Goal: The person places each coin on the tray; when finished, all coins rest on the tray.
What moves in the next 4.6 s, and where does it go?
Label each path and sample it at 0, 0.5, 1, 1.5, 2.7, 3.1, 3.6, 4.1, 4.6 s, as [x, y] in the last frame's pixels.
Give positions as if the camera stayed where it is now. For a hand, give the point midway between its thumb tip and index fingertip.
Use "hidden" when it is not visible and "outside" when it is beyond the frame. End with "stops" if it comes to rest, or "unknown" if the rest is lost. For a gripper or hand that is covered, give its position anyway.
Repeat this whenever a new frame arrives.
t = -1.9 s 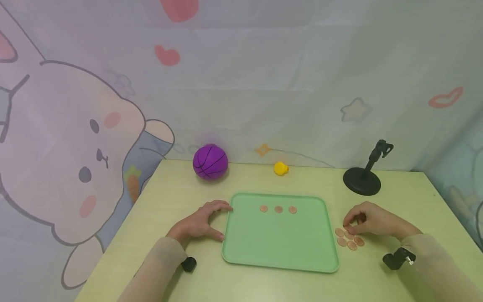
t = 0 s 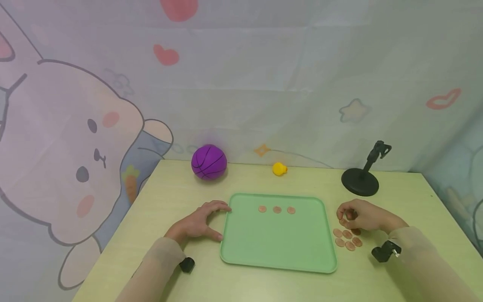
copper coin: [343, 222] [343, 222] [343, 222] [343, 224] [334, 209] [321, 213] [304, 216] [286, 221] [274, 225]
right hand: [334, 219] [334, 219] [335, 218] [335, 219] [325, 207] [313, 211] [296, 214] [280, 218] [268, 221]

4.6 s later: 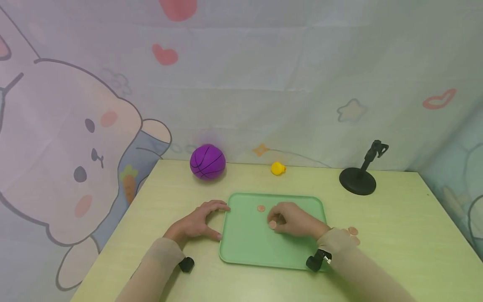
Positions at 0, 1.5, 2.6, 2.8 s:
copper coin: [272, 224] [261, 219] stops
right hand: [267, 221] [259, 214] [297, 208] [307, 207]

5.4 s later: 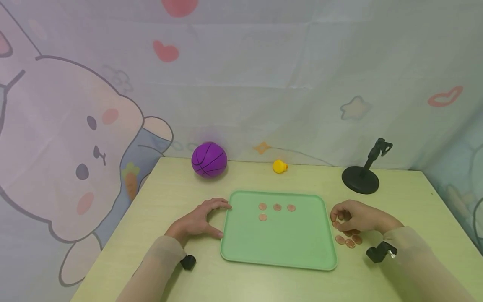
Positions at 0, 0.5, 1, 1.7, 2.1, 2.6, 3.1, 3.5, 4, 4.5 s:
copper coin: [337, 225] [336, 225] [336, 225] [338, 223] [338, 220] [337, 219] [337, 219] [336, 218] [329, 212] [311, 213]
right hand: [328, 221] [328, 221] [328, 220] [329, 220] [328, 217] [327, 216] [327, 216] [326, 215] [320, 210] [304, 210]

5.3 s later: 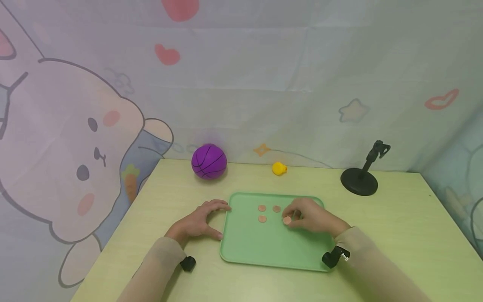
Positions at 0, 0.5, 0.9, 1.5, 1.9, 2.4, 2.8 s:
copper coin: [288, 221] [281, 221] stops
right hand: [281, 217] [277, 218] [273, 216] [273, 215] [273, 213] [281, 208] [303, 205]

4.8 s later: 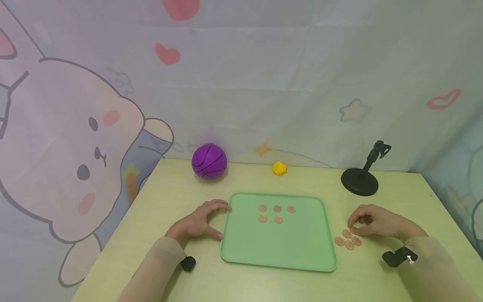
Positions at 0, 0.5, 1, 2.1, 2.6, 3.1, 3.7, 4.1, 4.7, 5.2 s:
copper coin: [354, 231] [354, 230] [354, 229] [356, 230] [354, 225] [353, 225] [355, 225] [353, 224] [353, 223] [344, 217]
right hand: [343, 224] [344, 225] [345, 224] [346, 225] [344, 222] [341, 221] [343, 223] [340, 221] [340, 219] [334, 215]

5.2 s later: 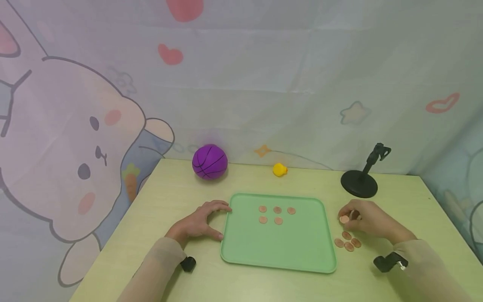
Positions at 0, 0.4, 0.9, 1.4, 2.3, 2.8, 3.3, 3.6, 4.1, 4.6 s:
copper coin: [344, 219] [321, 214] [303, 218] [296, 222] stops
right hand: [333, 217] [313, 211] [296, 215] [289, 220] [287, 217] [287, 217] [287, 217] [287, 216] [304, 210] [325, 214]

